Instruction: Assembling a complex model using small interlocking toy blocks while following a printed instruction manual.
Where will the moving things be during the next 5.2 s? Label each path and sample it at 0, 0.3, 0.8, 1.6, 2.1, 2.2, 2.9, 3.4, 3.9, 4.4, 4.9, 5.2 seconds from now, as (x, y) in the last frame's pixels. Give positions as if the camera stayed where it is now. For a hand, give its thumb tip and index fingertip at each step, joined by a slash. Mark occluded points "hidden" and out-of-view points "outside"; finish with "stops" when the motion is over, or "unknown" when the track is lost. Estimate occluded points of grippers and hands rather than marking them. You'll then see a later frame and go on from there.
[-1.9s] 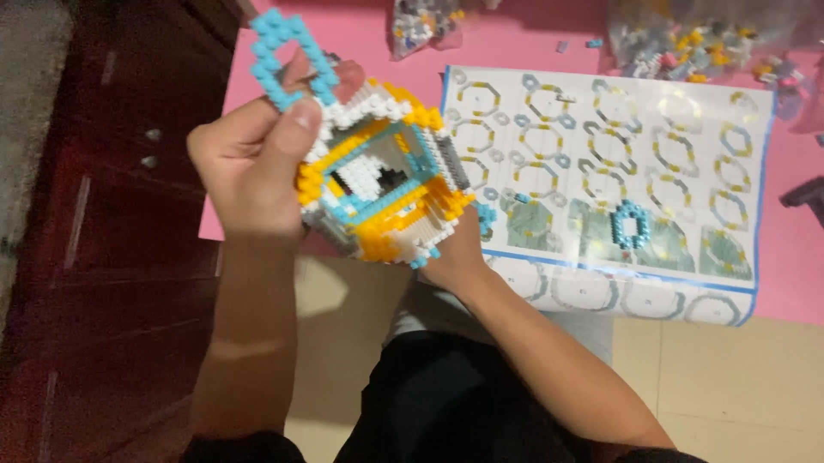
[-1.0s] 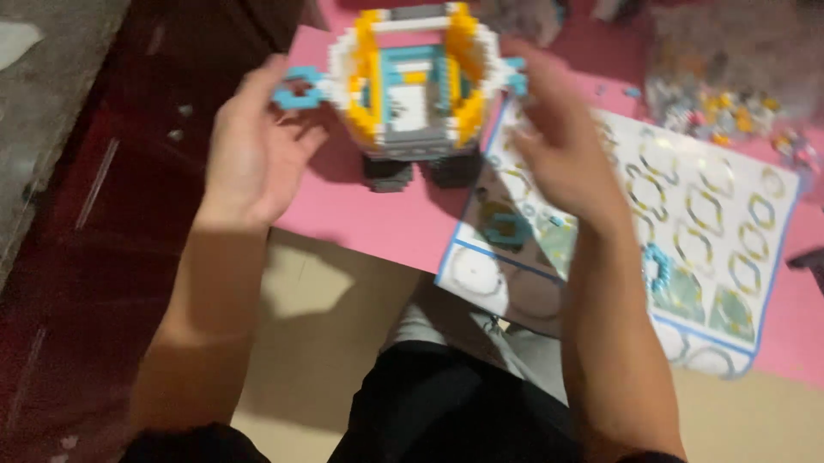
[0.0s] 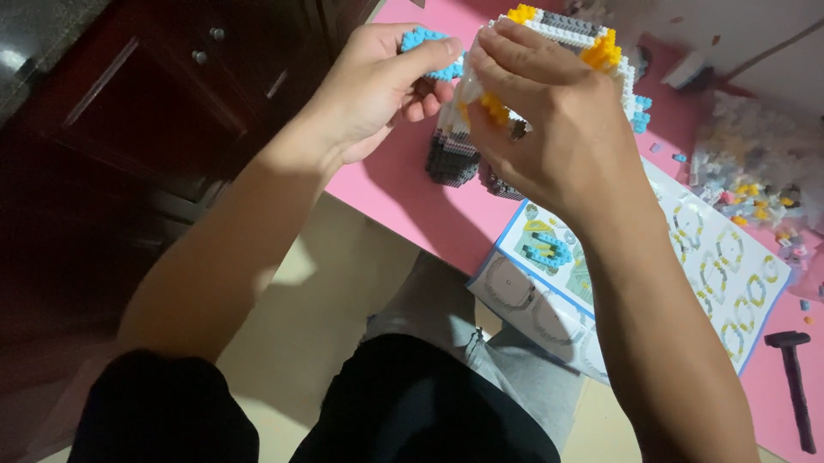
white, yellow and grey block figure: (528, 96) (532, 95) (537, 95) (535, 96) (535, 103) (535, 103) (535, 103) (535, 103) (551, 99) (528, 96) (529, 91) (532, 88)
light blue block ring: (431, 54) (431, 55) (429, 58) (430, 25) (417, 186) (404, 181) (481, 228) stops
small light blue block cluster: (640, 113) (640, 113) (640, 113) (640, 113) (640, 113) (640, 113) (640, 113) (640, 113) (640, 113) (633, 129) stops
left hand: (459, 49)/(445, 74) (459, 50)/(450, 70) (456, 48)/(445, 68) (470, 12)/(451, 32) (438, 178)/(413, 201) (429, 175)/(397, 189) (505, 221)/(475, 225) (501, 214)/(487, 208) (632, 135)/(653, 91) (609, 124)/(618, 120) (603, 132)/(614, 126) (605, 128)/(621, 125)
right hand: (483, 97)/(465, 64) (480, 105)/(469, 55) (476, 100)/(474, 59) (489, 93)/(479, 66) (737, 72)/(695, 100) (691, 94)/(650, 132) (686, 104)/(665, 126) outside/(823, 277) (669, 98)/(651, 143) (636, 108)/(636, 131) (634, 115)/(630, 136) (637, 110)/(637, 146)

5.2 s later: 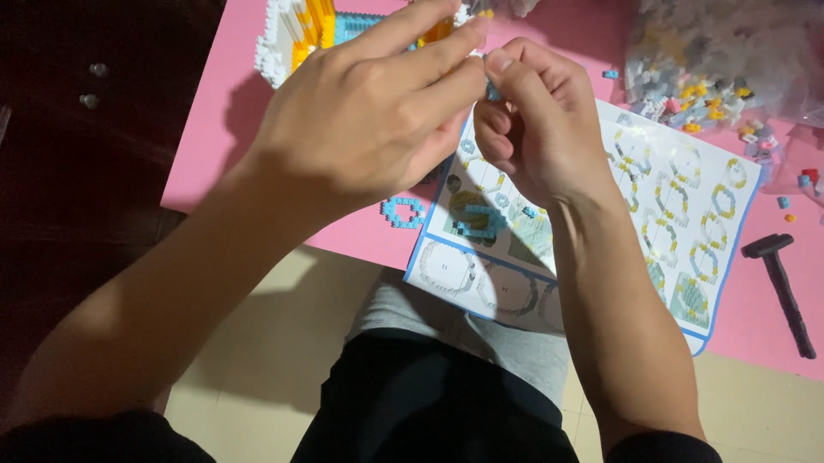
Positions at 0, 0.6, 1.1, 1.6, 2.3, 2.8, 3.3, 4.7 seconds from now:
white, yellow and grey block figure: (367, 62) (374, 66) (373, 64) (371, 64) (372, 64) (378, 60) (376, 77) (360, 64)
small light blue block cluster: (493, 85) (492, 89) (487, 96) (490, 96) (514, 83) hidden hidden (577, 190)
left hand: (453, 91)/(466, 84) (476, 75)/(482, 63) (472, 94)/(488, 74) (468, 92)/(487, 76) (469, 90)/(482, 72) (459, 87)/(487, 48) (461, 93)/(489, 79) (432, 115)/(440, 74)
right hand: (490, 55)/(506, 97) (491, 55)/(501, 97) (493, 65)/(489, 102) (492, 66)/(488, 105) (521, 49)/(524, 95) (569, 158)/(585, 188) (578, 154)/(599, 165) (481, 71)/(456, 116)

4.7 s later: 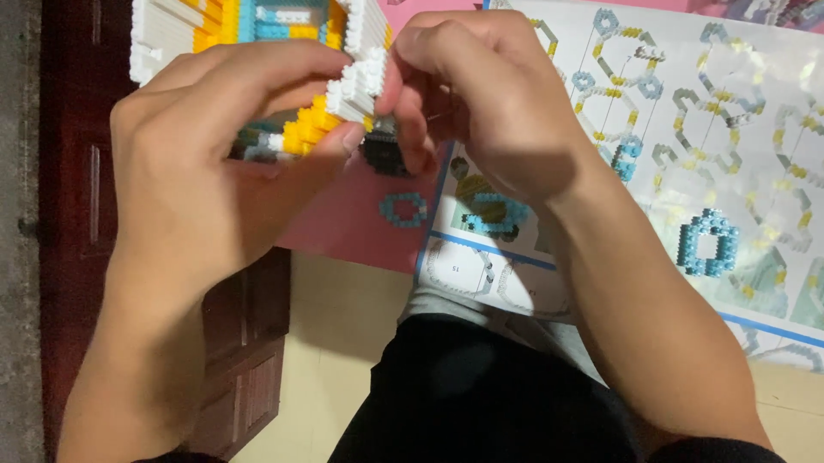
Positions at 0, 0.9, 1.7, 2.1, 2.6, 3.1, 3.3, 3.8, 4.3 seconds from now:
white, yellow and grey block figure: (277, 67) (297, 72) (276, 72) (274, 77) (267, 81) (260, 86) (276, 57) (292, 51) (307, 14)
left hand: (351, 121)/(335, 70) outside/(281, 66) (365, 60)/outside (354, 59)/outside (348, 48)/(348, 19) (121, 22)/outside (154, 81)/(172, 32) (270, 136)/(195, 115) (244, 51)/(139, 18)
right hand: (404, 45)/(384, 114) (392, 65)/(376, 132) (372, 96)/(381, 153) (374, 95)/(378, 140) (387, 82)/(370, 139) (374, 112)/(385, 119) (399, 92)/(398, 55) (399, 42)/outside outside

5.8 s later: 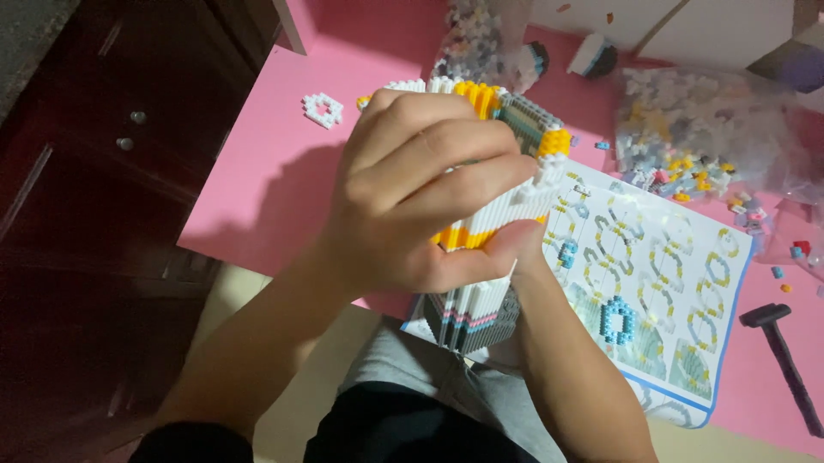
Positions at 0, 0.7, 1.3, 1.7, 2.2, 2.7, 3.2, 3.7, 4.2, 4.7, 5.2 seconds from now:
white, yellow and grey block figure: (476, 193) (463, 201) (460, 147) (388, 130) (343, 151) (357, 139) (369, 130) (377, 154) (373, 199) stops
left hand: (529, 211)/(527, 167) (492, 195)/(486, 157) (469, 174)/(477, 127) (360, 170)/(350, 130) (312, 203)/(335, 168) (321, 180)/(345, 172) (308, 165)/(318, 163) (327, 82)/(325, 63) (375, 179)/(382, 171) (382, 177)/(388, 172) (391, 189)/(398, 218)
right hand: (580, 159)/(478, 103) (522, 218)/(466, 138) (461, 188)/(515, 89) (373, 169)/(470, 74) (406, 209)/(468, 92) (358, 206)/(355, 187) (488, 113)/(493, 60) (443, 192)/(461, 147) (380, 209)/(408, 209) (400, 212)/(384, 220) (407, 208)/(386, 224)

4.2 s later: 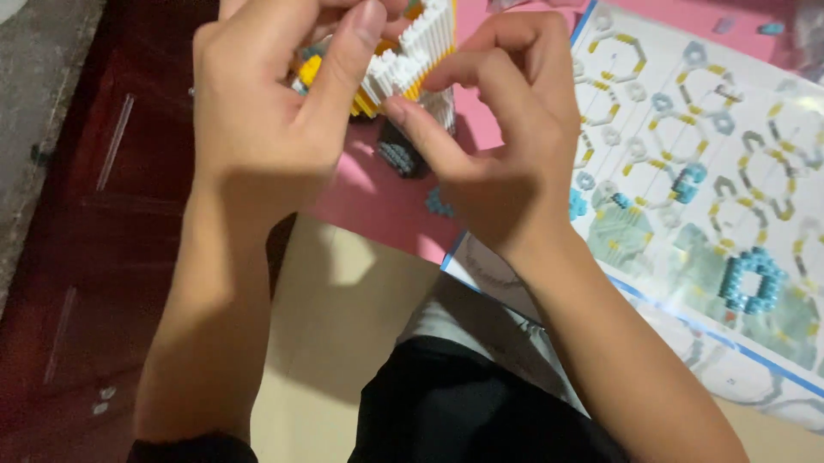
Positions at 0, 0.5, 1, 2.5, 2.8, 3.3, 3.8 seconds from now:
white, yellow and grey block figure: (380, 62) (387, 62) (385, 64) (380, 26) (380, 21) (384, 26) (393, 30)
left hand: (369, 13)/(390, 12) (390, 23)/(405, 24) (403, 43)/(417, 95) (399, 43)/(398, 131) (386, 56)/(383, 133) (391, 53)/(399, 140) (395, 52)/(403, 126)
right hand: (396, 87)/(431, 84) (424, 92)/(403, 104) (429, 79)/(405, 110) (440, 70)/(406, 111) (424, 75)/(418, 123) (421, 77)/(416, 112) (429, 76)/(420, 106)

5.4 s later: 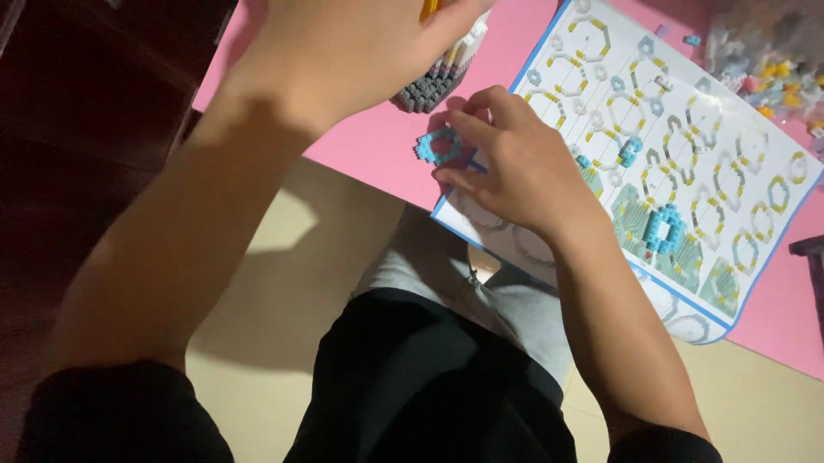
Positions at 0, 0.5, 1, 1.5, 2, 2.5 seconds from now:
white, yellow and grey block figure: (425, 45) (446, 9) outside outside outside outside
light blue block ring: (438, 145) (559, 128) (582, 90) (566, 70) (461, 195) (531, 255)
left hand: outside/(404, 12) outside outside outside outside outside
right hand: (442, 174)/(444, 126) (546, 158)/(577, 106) (570, 93)/(595, 58) (561, 80)/(569, 39) (456, 218)/(462, 163) (527, 271)/(538, 222)

